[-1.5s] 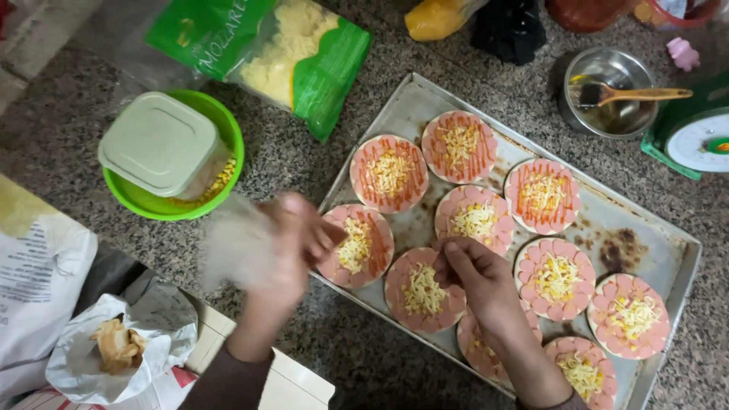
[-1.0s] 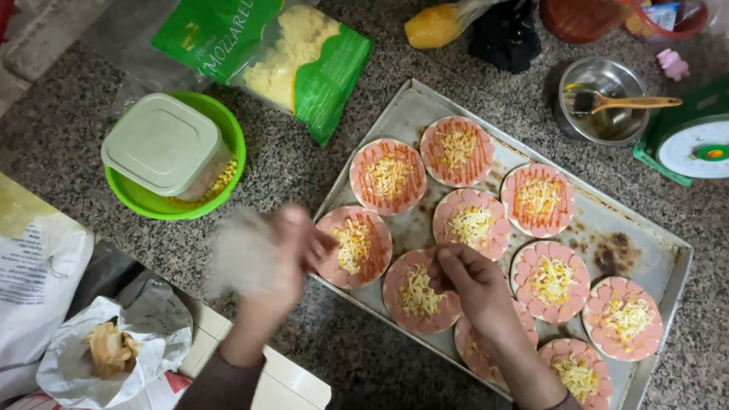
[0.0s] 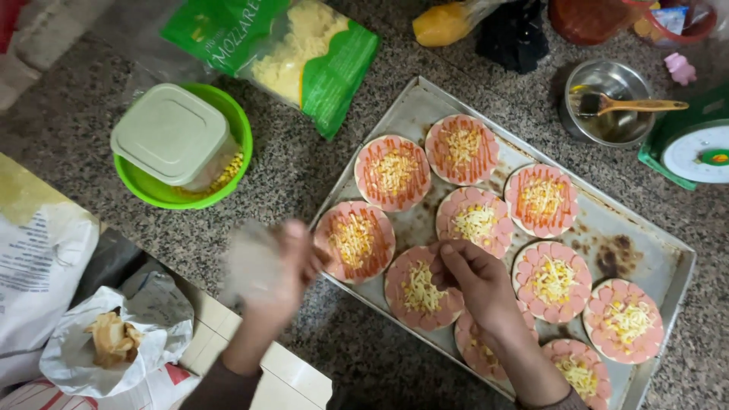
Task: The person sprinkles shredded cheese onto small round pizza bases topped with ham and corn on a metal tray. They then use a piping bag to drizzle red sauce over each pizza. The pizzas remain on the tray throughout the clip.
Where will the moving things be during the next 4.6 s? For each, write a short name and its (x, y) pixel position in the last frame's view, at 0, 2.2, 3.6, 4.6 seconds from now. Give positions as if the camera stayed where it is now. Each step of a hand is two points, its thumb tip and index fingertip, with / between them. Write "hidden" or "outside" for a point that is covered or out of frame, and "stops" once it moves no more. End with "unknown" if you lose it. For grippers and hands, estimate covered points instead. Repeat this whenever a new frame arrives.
clear piping bag of red sauce: (264, 262) (383, 185) (387, 222) (376, 177)
left hand: (273, 242)/(293, 264) (405, 234)/(416, 237) (390, 221)/(404, 235) (411, 159)/(406, 211)
right hand: (449, 250)/(430, 254) (554, 280)/(531, 281) (556, 254)/(539, 255) (562, 273)/(545, 271)

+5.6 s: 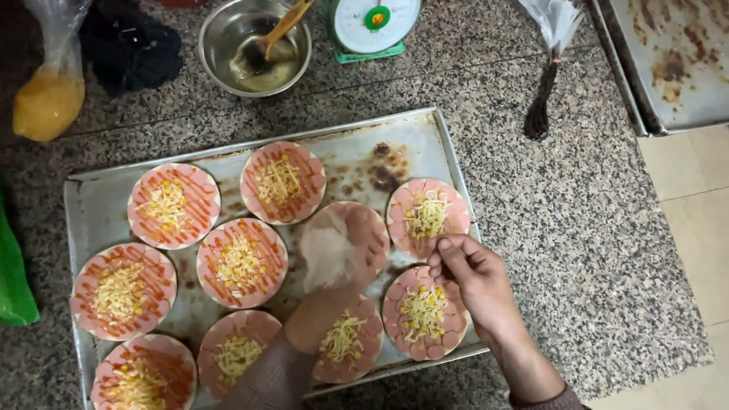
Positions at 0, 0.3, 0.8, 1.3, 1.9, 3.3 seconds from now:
clear piping bag of red sauce: (330, 253) (328, 265) (255, 241) (252, 256) (220, 259) (250, 240)
left hand: (361, 200)/(372, 232) (317, 270)/(327, 264) (329, 247)/(301, 241) (337, 242)/(336, 255) (301, 182)/(297, 162) (267, 195)/(318, 240)
right hand: (445, 249)/(431, 251) (444, 249)/(429, 250) (440, 252)/(424, 252) (434, 250)/(419, 250) (429, 249)/(414, 253) (464, 243)/(452, 256)

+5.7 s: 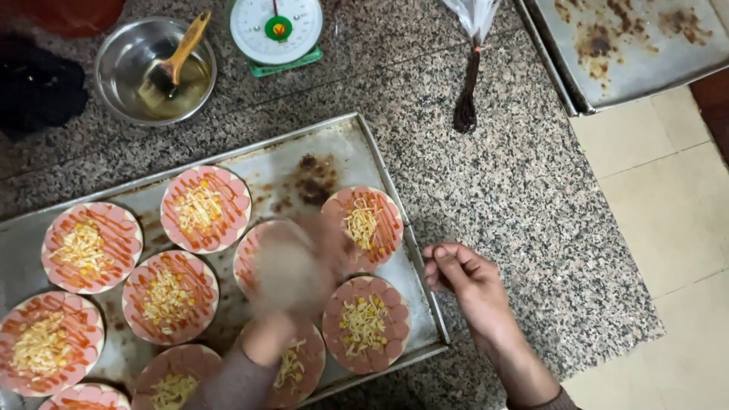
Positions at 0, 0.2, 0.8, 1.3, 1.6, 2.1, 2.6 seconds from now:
clear piping bag of red sauce: (290, 264) (265, 258) (282, 276) (264, 261) (260, 329) (311, 334) (291, 354)
left hand: (319, 207)/(296, 250) (303, 207)/(314, 252) (315, 227)/(325, 260) (289, 215)/(280, 244) (294, 281)/(336, 323) (370, 285)/(393, 311) (353, 303)/(357, 344)
right hand: (443, 259)/(426, 256) (442, 260)/(426, 257) (439, 263)/(423, 262) (441, 267)/(425, 265) (443, 273)/(428, 273) (456, 284)/(439, 282) (454, 290)/(437, 289)

